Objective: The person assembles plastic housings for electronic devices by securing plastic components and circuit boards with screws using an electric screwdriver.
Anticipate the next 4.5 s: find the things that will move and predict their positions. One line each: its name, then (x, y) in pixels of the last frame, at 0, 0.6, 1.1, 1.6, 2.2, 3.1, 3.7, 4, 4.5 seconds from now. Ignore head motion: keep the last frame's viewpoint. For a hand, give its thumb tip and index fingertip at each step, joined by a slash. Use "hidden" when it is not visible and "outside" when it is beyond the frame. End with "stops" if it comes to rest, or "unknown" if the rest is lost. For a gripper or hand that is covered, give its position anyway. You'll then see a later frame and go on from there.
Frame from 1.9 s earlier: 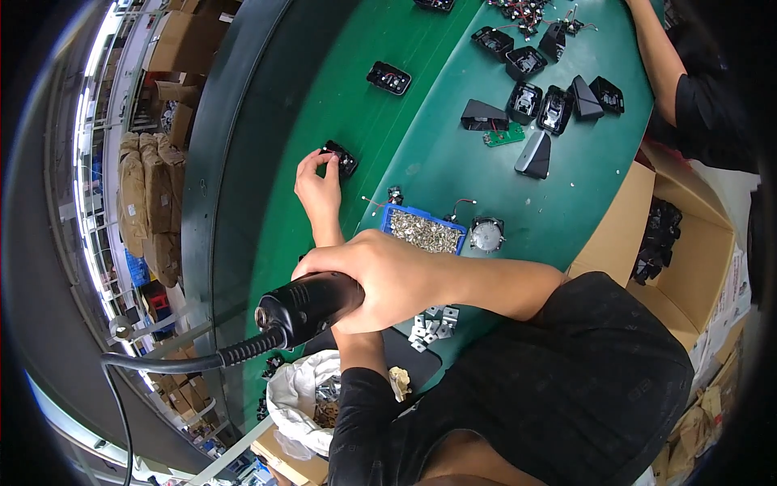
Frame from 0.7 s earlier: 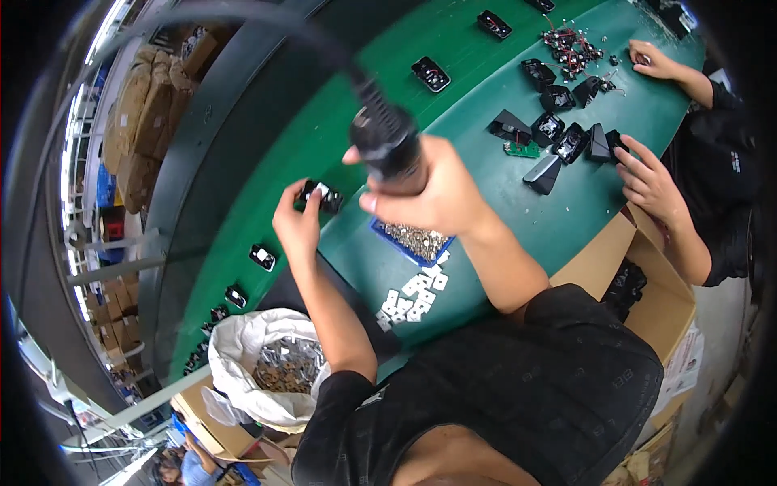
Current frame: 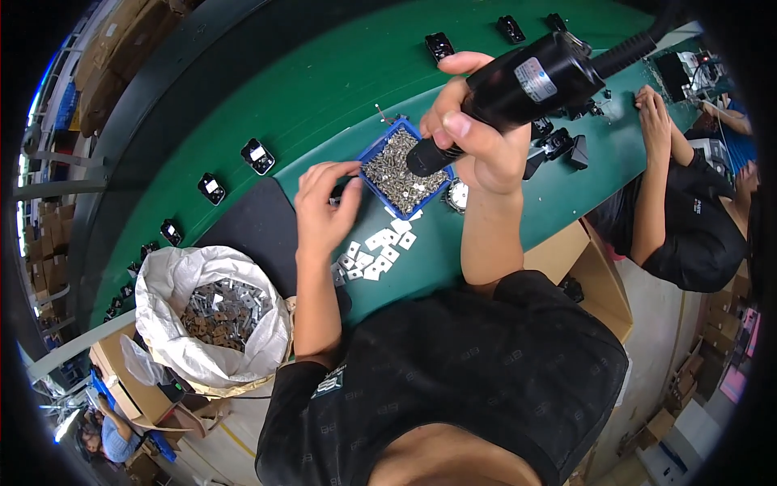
black electric screwdriver: (510, 91) (524, 92) (520, 97) (522, 119) (456, 108) (362, 125) (357, 136) (355, 130) (435, 104)
black plastic housing: (340, 191) (332, 198) (332, 198) (332, 198) (350, 203) (343, 202) (341, 199) (340, 198) (316, 147)
small square metal plate: hidden hidden hidden hidden hidden (294, 214) (293, 213) (292, 210) (274, 158)
left hand: (357, 183)/(354, 168) (396, 176)/(397, 164) (389, 181)/(394, 169) (380, 183)/(393, 176) (375, 202)/(354, 164) (364, 215)/(340, 174) (364, 214)/(339, 175) (364, 212)/(339, 170) (336, 162)/(305, 128)
right hand: (446, 118)/(438, 58) (454, 116)/(455, 60) (456, 116)/(457, 57) (462, 153)/(449, 76) (414, 148)/(397, 80) (333, 150)/(333, 110) (327, 161)/(334, 132) (326, 165)/(327, 127) (396, 118)/(405, 61)

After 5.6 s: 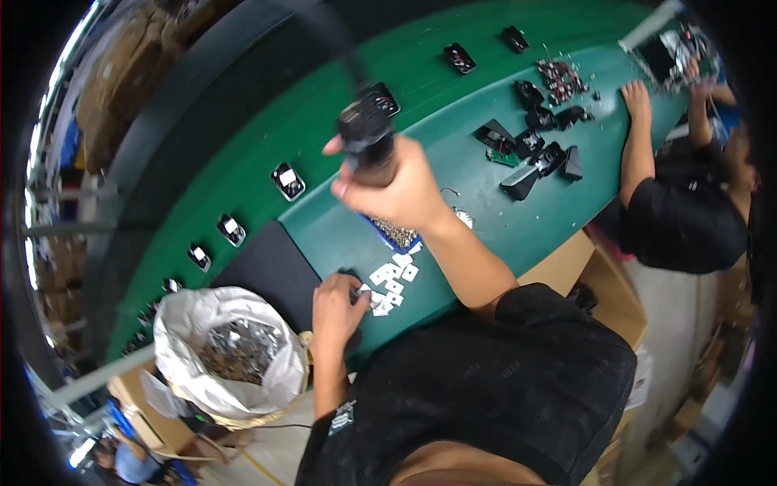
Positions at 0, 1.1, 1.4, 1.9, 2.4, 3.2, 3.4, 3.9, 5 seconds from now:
black electric screwdriver: (368, 140) (315, 208) (306, 213) (308, 214) (427, 118) (450, 132) (486, 148) (499, 178) (380, 168)
black plastic housing: (381, 100) (381, 100) (381, 100) (358, 119) (350, 233) (339, 231) (335, 231) (335, 231) (349, 231)
small square metal plate: (362, 290) (361, 99) (359, 107) (344, 121) (345, 233) (342, 233) (342, 233) (339, 233) (346, 230)
left hand: (367, 293)/(357, 287) (355, 104)/(349, 101) (356, 110)/(350, 104) (338, 123)/(333, 110) (339, 237)/(332, 218) (390, 229)/(383, 222) (389, 241)/(380, 234) (393, 252)/(382, 242) (368, 250)/(333, 217)
right hand: (344, 190)/(340, 151) (334, 231)/(332, 179) (326, 235)/(323, 185) (332, 238)/(317, 182) (376, 175)/(372, 126) (397, 177)/(389, 122) (452, 191)/(431, 114) (485, 222)/(462, 122) (345, 205)/(341, 151)

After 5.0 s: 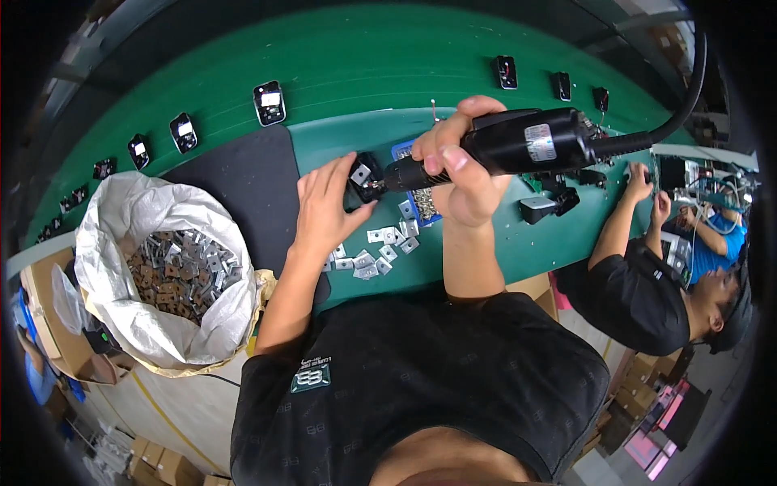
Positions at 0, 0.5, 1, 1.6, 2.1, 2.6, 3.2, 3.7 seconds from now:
black electric screwdriver: (504, 143) (449, 124) (441, 131) (470, 127) (496, 107) (569, 108) (434, 195) (475, 290)
black plastic housing: (367, 177) (360, 179) (355, 179) (365, 173) (351, 87) (267, 116) stops
small square metal plate: (361, 175) (356, 175) (350, 175) (361, 172) (349, 84) (268, 113) stops
left hand: (367, 204)/(351, 155) (371, 206)/(354, 155) (370, 205)/(355, 155) (369, 197)/(352, 149) (345, 111)/(326, 62) (371, 244)/(370, 224) (351, 122)/(341, 113) (450, 49)/(442, 41)
right hand: (445, 156)/(462, 100) (396, 133)/(412, 92) (383, 141)/(401, 108) (406, 142)/(422, 91) (446, 109)/(468, 77) (524, 107)/(531, 65) (429, 217)/(466, 142) (453, 280)/(489, 212)

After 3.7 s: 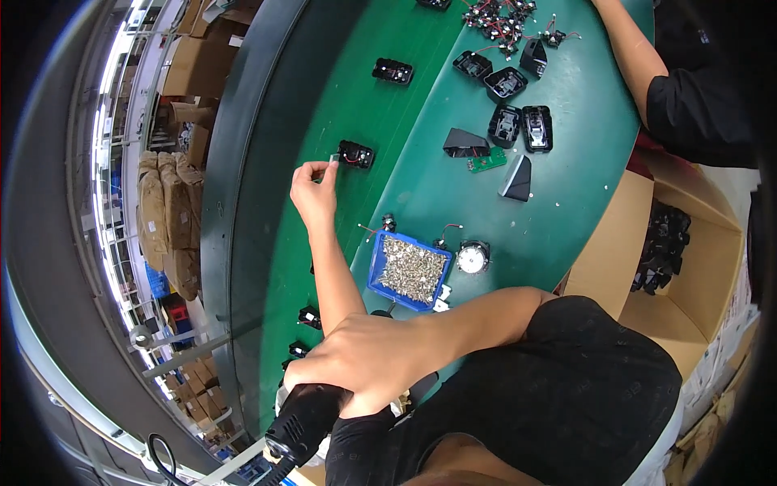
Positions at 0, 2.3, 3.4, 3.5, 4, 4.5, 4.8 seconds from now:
black electric screwdriver: (306, 419) (298, 327) (315, 375) (315, 376) (323, 371) (334, 360) (352, 342)
black plastic housing: (356, 154) (356, 154) (356, 154) (356, 154) (356, 154) (356, 154) (415, 290)
small square metal plate: (334, 159) hidden (377, 326) stops
left hand: (335, 165)/(327, 167) (335, 287)/(329, 274) (393, 335)/(384, 334) (395, 336)/(385, 337) (399, 332)/(389, 337) (406, 328)/(391, 334) (415, 327)/(366, 311)
right hand: (343, 402)/(303, 385) (319, 346)/(294, 319) (324, 379)/(284, 344) (322, 381)/(287, 343) (342, 375)/(300, 349) (348, 369)/(317, 338) (351, 348)/(333, 321)

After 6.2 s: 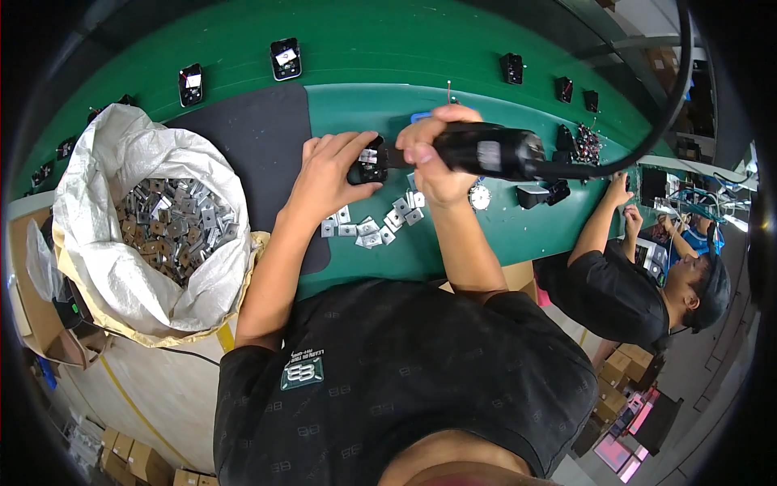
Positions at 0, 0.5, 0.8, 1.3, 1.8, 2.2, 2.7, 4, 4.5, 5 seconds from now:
black electric screwdriver: (474, 149) (552, 156) (543, 142) (580, 119) (521, 77) (520, 104) (562, 139) (548, 107) (573, 169) (572, 180)
black plastic housing: (368, 163) (365, 65) (304, 63) stops
black plastic housing: (512, 68) (512, 68) (512, 68) (512, 68) (512, 68) (512, 68) (512, 68) (355, 157) (379, 166) (381, 168)
small square metal plate: (368, 157) (365, 63) (342, 59) stops
small square metal plate: hidden (417, 182) (417, 182) (411, 181) (376, 160) (432, 98) (483, 47) (351, 152) (376, 161) hidden
left hand: (372, 185)/(375, 135) (369, 89)/(363, 43) (381, 122)/(374, 97) (404, 191)/(397, 173) (370, 170)/(371, 161) (408, 101)/(399, 86) (473, 42)/(468, 36) (346, 155)/(344, 136) (374, 175)/(382, 140) (384, 173)/(384, 161)
right hand: (418, 149)/(448, 113) (518, 136)/(545, 114) (508, 121)/(533, 103) (547, 106)/(557, 76) (497, 100)/(502, 76) (504, 152)/(523, 99) (539, 189)/(561, 122) (511, 126)/(523, 90) (541, 160)/(555, 112) (560, 182)/(582, 120)

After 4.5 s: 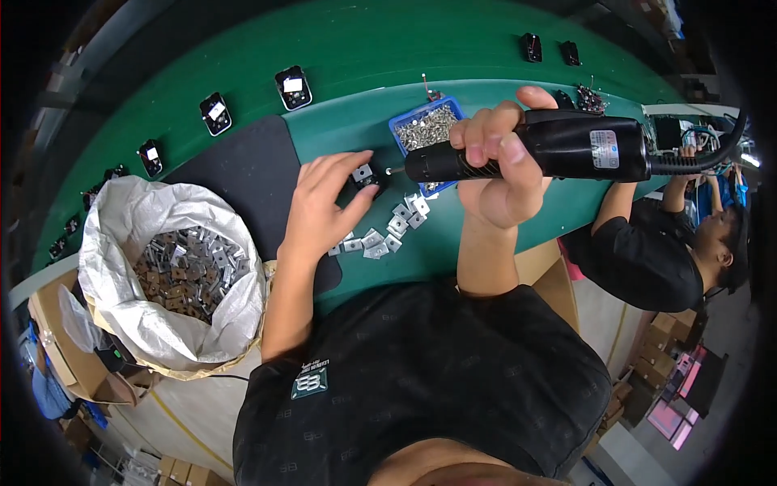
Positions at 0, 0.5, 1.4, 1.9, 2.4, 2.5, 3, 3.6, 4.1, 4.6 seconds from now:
black electric screwdriver: (552, 146) (549, 161) (578, 179) (567, 180) (570, 183) (571, 183) (565, 191) (541, 207) (532, 200) (521, 184)
left hand: (363, 187)/(362, 152) (372, 184)/(369, 173) (385, 153)/(378, 143) (382, 144)/(376, 140) (385, 142)/(379, 131) (384, 140)/(379, 130) (387, 197)/(388, 188) (391, 214)/(393, 185) (392, 212)/(394, 187) (386, 213)/(375, 179)
right hand: (510, 145)/(520, 85) (534, 167)/(550, 86) (544, 179)/(569, 122) (526, 180)/(547, 125) unknown

